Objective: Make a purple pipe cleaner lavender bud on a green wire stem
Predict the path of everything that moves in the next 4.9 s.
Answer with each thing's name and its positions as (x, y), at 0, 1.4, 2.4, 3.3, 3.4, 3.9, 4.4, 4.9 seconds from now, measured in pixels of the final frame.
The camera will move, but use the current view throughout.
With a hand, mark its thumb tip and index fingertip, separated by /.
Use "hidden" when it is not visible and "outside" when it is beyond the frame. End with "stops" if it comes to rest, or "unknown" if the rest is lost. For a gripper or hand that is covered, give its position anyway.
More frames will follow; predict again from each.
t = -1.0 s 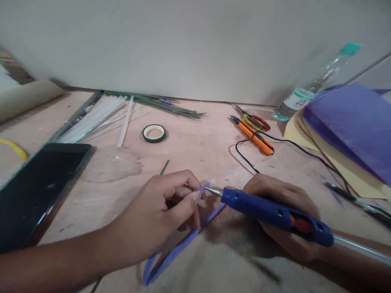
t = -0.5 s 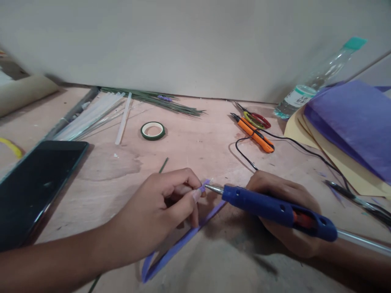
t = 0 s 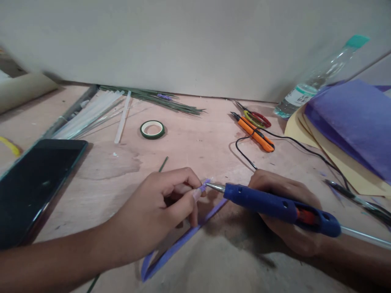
blue hot glue gun: (279, 208) (279, 201) (256, 155) hidden hidden hidden hidden hidden
purple pipe cleaner strip: (145, 274) (147, 275) outside (335, 271) (346, 279) hidden hidden (224, 163)
green wire stem: (163, 165) (163, 165) (163, 165) (126, 254) (119, 253) outside (166, 149) (187, 189)
left hand: (199, 194)/(200, 207) (202, 192)/(203, 207) (207, 198)/(212, 217) (157, 180)/(148, 185) (157, 181)/(153, 188) (184, 132)/(172, 157) unknown
right hand: (253, 212)/(253, 208) (254, 205)/(262, 208) (267, 158)/(254, 144) (252, 149)/(261, 144) (253, 153)/(266, 148) (251, 119)/(244, 130) (220, 152)/(205, 192) unknown

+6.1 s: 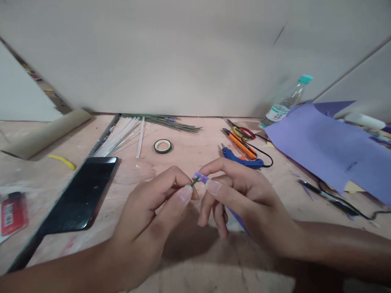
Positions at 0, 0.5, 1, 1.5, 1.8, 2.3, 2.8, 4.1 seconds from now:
purple pipe cleaner strip: (239, 221) (241, 224) (240, 222) (235, 235) (238, 238) (223, 241) (213, 244) (226, 248)
green wire stem: (194, 182) (193, 182) (194, 181) (196, 179) (198, 185) (202, 189) (206, 196) (183, 208)
left hand: (190, 184)/(190, 210) (192, 183)/(193, 206) (189, 185)/(193, 207) (190, 183)/(190, 208) (192, 189)/(194, 209) (197, 193)/(195, 215) (202, 199)/(199, 219) (196, 196)/(198, 210)
right hand: (201, 181)/(197, 183) (203, 179)/(197, 182) (204, 179)/(198, 182) (205, 188)/(201, 185) (203, 186)/(203, 188) (212, 186)/(207, 194) (209, 180)/(214, 198) (216, 196)/(216, 201)

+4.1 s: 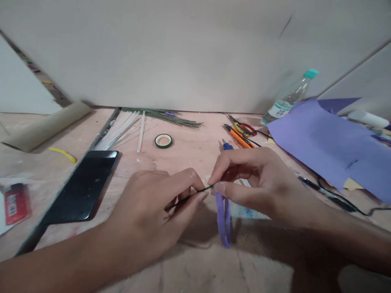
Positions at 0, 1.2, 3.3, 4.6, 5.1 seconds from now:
blue hot glue gun: (228, 147) (228, 147) (239, 159) (243, 166) (239, 171)
purple pipe cleaner strip: (226, 238) (217, 234) (205, 236) (203, 224) (204, 228)
green wire stem: (183, 200) (204, 183) (149, 230) (161, 215) (161, 216)
left hand: (197, 189)/(198, 202) (197, 186)/(195, 198) (187, 177)/(175, 189) (189, 170)/(182, 184) (190, 172)/(183, 187)
right hand: (216, 189)/(217, 193) (209, 180)/(214, 195) (251, 163)/(240, 153) (242, 174)/(240, 173) (242, 174)/(243, 176)

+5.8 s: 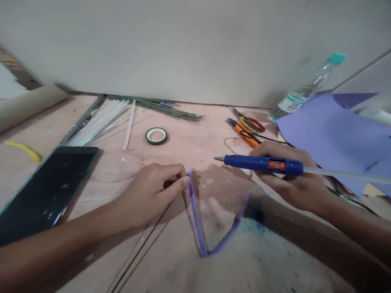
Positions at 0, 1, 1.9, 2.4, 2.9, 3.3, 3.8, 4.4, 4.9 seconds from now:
blue hot glue gun: (261, 164) (239, 182) (237, 180) (237, 181) (237, 181) (237, 182) (238, 183) (251, 219) (262, 163)
green wire stem: (145, 240) (144, 240) (143, 241) (141, 244) (142, 244) (142, 242) (140, 245) (136, 243) (129, 252)
left hand: (188, 178)/(181, 195) (186, 179)/(183, 197) (186, 181)/(185, 197) (186, 181)/(182, 198) (186, 181)/(185, 197) (187, 181)/(189, 197) (188, 181)/(190, 197) (187, 178)/(182, 196) (186, 178)/(179, 193)
right hand: (254, 170)/(254, 170) (231, 186)/(232, 184) (228, 183)/(232, 183) (229, 185)/(233, 184) (229, 184)/(235, 185) (227, 182)/(235, 186) (230, 184)/(234, 186) (247, 213)/(240, 207) (273, 168)/(264, 158)

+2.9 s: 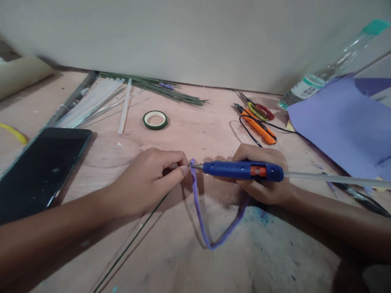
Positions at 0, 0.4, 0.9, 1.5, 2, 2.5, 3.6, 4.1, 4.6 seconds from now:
blue hot glue gun: (243, 170) (243, 171) (243, 172) (257, 210) (269, 152) hidden hidden hidden hidden
purple pipe cleaner strip: (211, 247) (211, 246) (210, 246) (209, 244) (208, 245) outside (220, 230) (193, 214) (190, 225)
green wire stem: (138, 232) (139, 230) (137, 233) (132, 232) (125, 241) hidden hidden hidden hidden
left hand: (186, 168)/(185, 185) (187, 169)/(189, 185) (188, 168)/(190, 186) (187, 165)/(182, 184) (187, 165)/(179, 181) (209, 191)/(185, 225) (200, 166)/(212, 167) (191, 162)/(188, 245) (199, 176)/(204, 245)
right hand: (234, 173)/(239, 174) (232, 171)/(240, 175) (234, 173)/(239, 175) (254, 204)/(245, 197) (280, 158)/(271, 147) (240, 180)/(216, 175) (245, 144)/(249, 179) (223, 193)/(221, 217) (226, 193)/(221, 229)

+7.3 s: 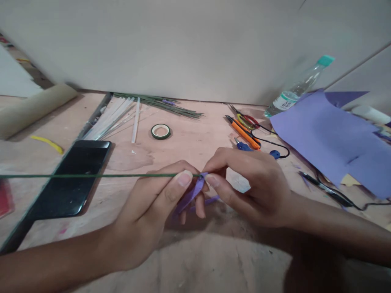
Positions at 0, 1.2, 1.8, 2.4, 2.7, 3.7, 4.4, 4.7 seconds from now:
purple pipe cleaner strip: (191, 196) (190, 197) (184, 196) (186, 196) (179, 212) (199, 188) (195, 211) (182, 232)
green wire stem: (101, 176) (101, 175) (101, 165) (101, 167) (100, 176) (89, 199) (94, 198) (96, 190)
left hand: (196, 170)/(206, 205) (196, 172)/(202, 212) (196, 168)/(192, 206) (201, 168)/(200, 212) (210, 177)/(200, 206) (197, 187)/(198, 202) (200, 185)/(197, 194) (197, 184)/(195, 196)
right hand: (206, 177)/(207, 187) (207, 182)/(204, 188) (213, 187)/(209, 195) (206, 178)/(207, 186) (207, 182)/(206, 193) (207, 192)/(205, 197) (208, 191)/(206, 200) (204, 186)/(200, 196)

